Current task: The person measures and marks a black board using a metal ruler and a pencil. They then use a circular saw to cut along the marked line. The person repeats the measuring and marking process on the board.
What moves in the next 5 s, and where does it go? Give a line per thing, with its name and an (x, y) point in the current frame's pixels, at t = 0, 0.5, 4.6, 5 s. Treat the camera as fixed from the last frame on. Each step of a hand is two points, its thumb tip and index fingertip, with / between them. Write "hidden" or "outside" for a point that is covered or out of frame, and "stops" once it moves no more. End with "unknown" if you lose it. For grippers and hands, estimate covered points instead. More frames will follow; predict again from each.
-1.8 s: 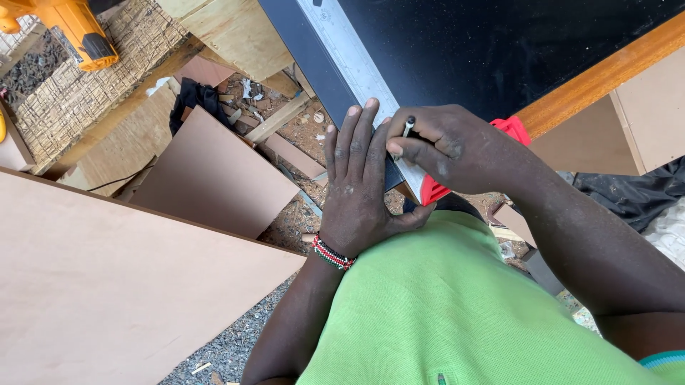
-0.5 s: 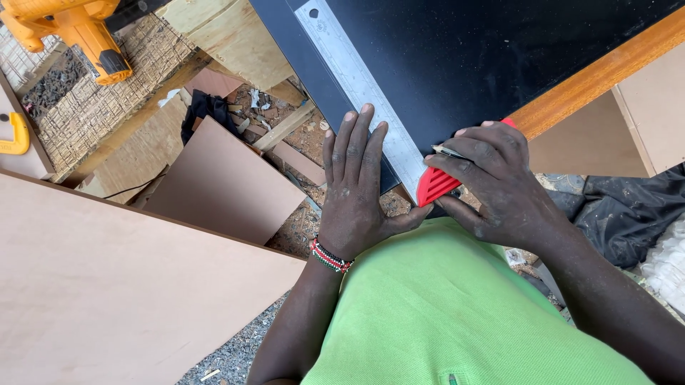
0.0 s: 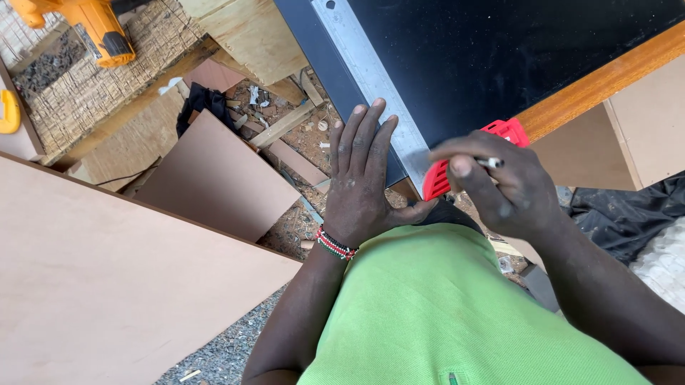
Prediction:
pencil: (488, 163) (425, 155) hidden (463, 186)
orange circular saw: (75, 13) (75, 13) (194, 303) outside
left hand: (442, 197)/(394, 120) (439, 196)/(394, 123) (191, 335)/(186, 291) outside
right hand: (455, 166)/(432, 162) (407, 166)/(401, 164) (610, 151)/(583, 147) (459, 236)/(431, 191)

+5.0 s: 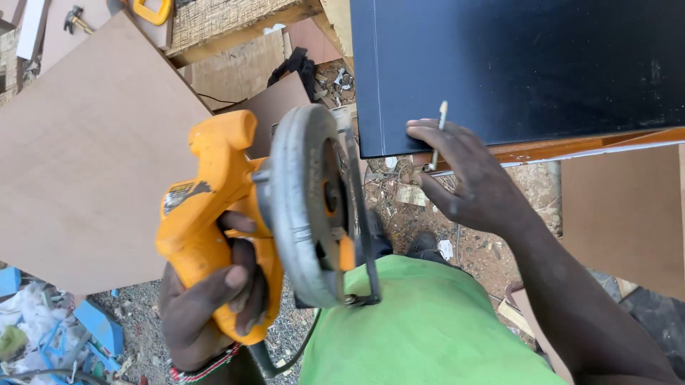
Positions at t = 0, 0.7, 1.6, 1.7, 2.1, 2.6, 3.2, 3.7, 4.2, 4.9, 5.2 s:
pencil: (439, 136) (423, 147) (422, 134) (420, 133) (421, 133) (423, 135) (413, 142) (404, 141) (412, 143) (434, 123) (432, 124)
orange circular saw: (262, 209) (310, 215) (326, 200) (326, 199) (329, 195) (329, 197) (329, 206) (310, 204) (316, 209) (328, 218) (329, 217)
left hand: (238, 269)/(249, 226) (306, 286)/(308, 244) (326, 276)/(325, 235) (326, 274)/(324, 234) (327, 269)/(326, 229) (327, 266)/(325, 229) (328, 263)/(328, 228) (318, 245)/(324, 222) (328, 255)/(328, 226) (344, 276)/(341, 240) (345, 270)/(340, 235)
right hand: (419, 178)/(412, 132) (396, 188)/(397, 148) (402, 179)/(401, 147) (403, 178)/(401, 146) (404, 175)/(400, 144) (405, 173)/(401, 144) (402, 176)/(396, 146) (393, 179)/(385, 149) (399, 180)/(392, 150) (422, 170)/(422, 132) (417, 176)/(417, 135)

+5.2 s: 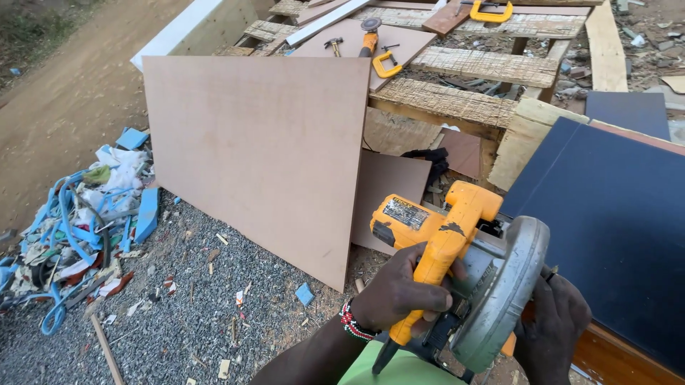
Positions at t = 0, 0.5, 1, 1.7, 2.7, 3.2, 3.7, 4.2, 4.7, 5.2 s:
pencil: (551, 274) (554, 278) (557, 282) (559, 285) (556, 283) (580, 288) (565, 260) (561, 262) stops
orange circular saw: (466, 262) (460, 268) (466, 254) (473, 250) (475, 250) (474, 249) (479, 245) stops
left hand: (451, 303)/(460, 280) (441, 321)/(447, 292) (441, 305)/(446, 281) (446, 299)/(454, 276) (449, 297)/(458, 274) (451, 299)/(461, 274) (451, 284)/(465, 264) stops
right hand: (508, 301)/(532, 272) (527, 294)/(537, 270) (527, 291)/(535, 271) (530, 292)/(538, 272) (528, 294)/(537, 272) (558, 287)/(567, 272) (560, 259)/(542, 260) (551, 259)/(540, 263) stops

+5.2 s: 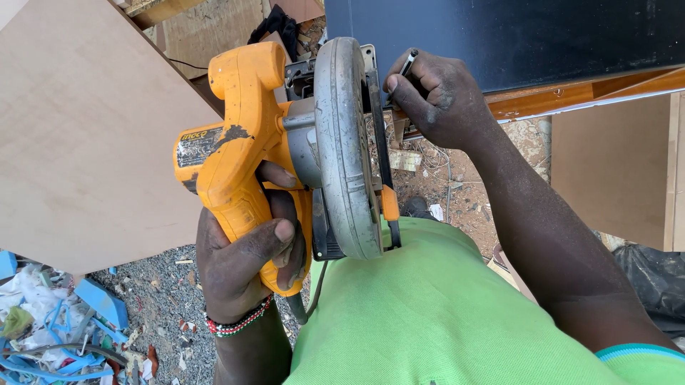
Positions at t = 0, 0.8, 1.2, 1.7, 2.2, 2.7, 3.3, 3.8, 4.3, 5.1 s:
pencil: (405, 68) (399, 75) (399, 78) (400, 74) (398, 75) (397, 74) (399, 73) (421, 61) (423, 63) (448, 35)
orange circular saw: (284, 147) (282, 154) (277, 154) (276, 152) (271, 152) (274, 152) (277, 153) (237, 182) (86, 41) outside
left hand: (291, 227)/(291, 184) (289, 225)/(289, 179) (289, 224)/(291, 178) (290, 224)/(293, 178) (290, 223)/(292, 177) (291, 224)/(292, 177) (290, 224)/(292, 176) (236, 243)/(241, 201) (125, 101)/(124, 84) outside
right hand: (391, 78)/(392, 89) (387, 86)/(386, 94) (388, 84)/(384, 91) (388, 83)/(384, 90) (387, 84)/(383, 90) (387, 82)/(382, 88) (386, 83)/(385, 91) (411, 58)/(403, 77) (414, 60)/(406, 81) (450, 30)/(432, 35)

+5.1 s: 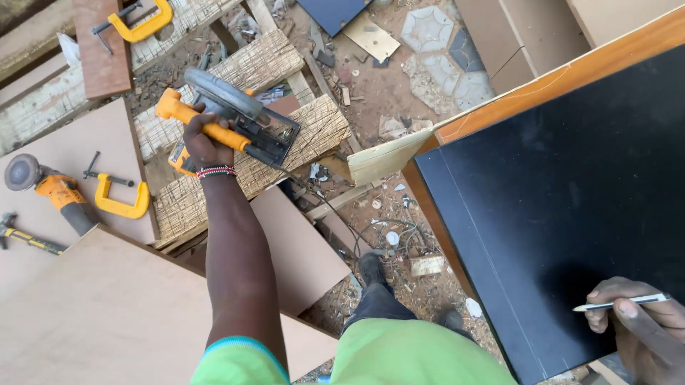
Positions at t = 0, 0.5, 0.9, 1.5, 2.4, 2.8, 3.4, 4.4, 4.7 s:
metal try square with red handle: hidden outside outside outside (596, 331) (606, 345) (615, 353) (613, 350) (611, 350)
pencil: (621, 303) outside outside outside (659, 331) (653, 344) (671, 354) (633, 369) (622, 362)
orange circular saw: (219, 118) (242, 126) (295, 166) hidden hidden hidden hidden hidden hidden
black board: (578, 209) (578, 209) (578, 209) (578, 209) (677, 283) outside outside stops
left hand: (212, 119)/(201, 111) (241, 154)/(217, 145) (340, 275)/(326, 257) outside/(533, 354) outside/(582, 349) outside/(608, 341) outside/(614, 346) outside/(607, 344) outside/(606, 344)
right hand: (622, 299)/(592, 294) outside outside unknown

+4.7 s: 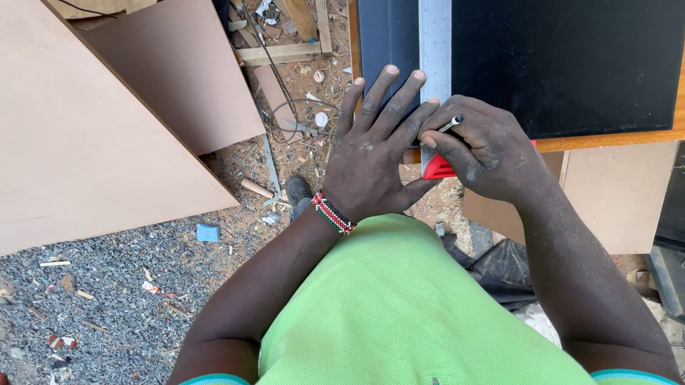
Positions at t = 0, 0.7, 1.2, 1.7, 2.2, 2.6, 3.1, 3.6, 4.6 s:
metal try square with red handle: (437, 86) (436, 84) (437, 87) (437, 92) (439, 116) (432, 66) (433, 55) (433, 102) (435, 96)
pencil: (443, 128) (442, 133) (424, 150) (465, 100) (448, 82) (433, 107) (421, 104) outside outside
left hand: (450, 178)/(437, 100) (450, 178)/(435, 101) (445, 170)/(439, 102) (447, 181)/(440, 104) (452, 179)/(452, 126) (463, 170)/(450, 113) (466, 171)/(448, 114) (463, 175)/(448, 123) (465, 176)/(449, 120)
right hand: (429, 134)/(424, 131) (424, 137)/(416, 130) (412, 157)/(407, 149) (451, 102)/(444, 104) (431, 83)/(429, 99) (415, 121)/(414, 123) (407, 115)/(415, 118) outside outside/(419, 11)

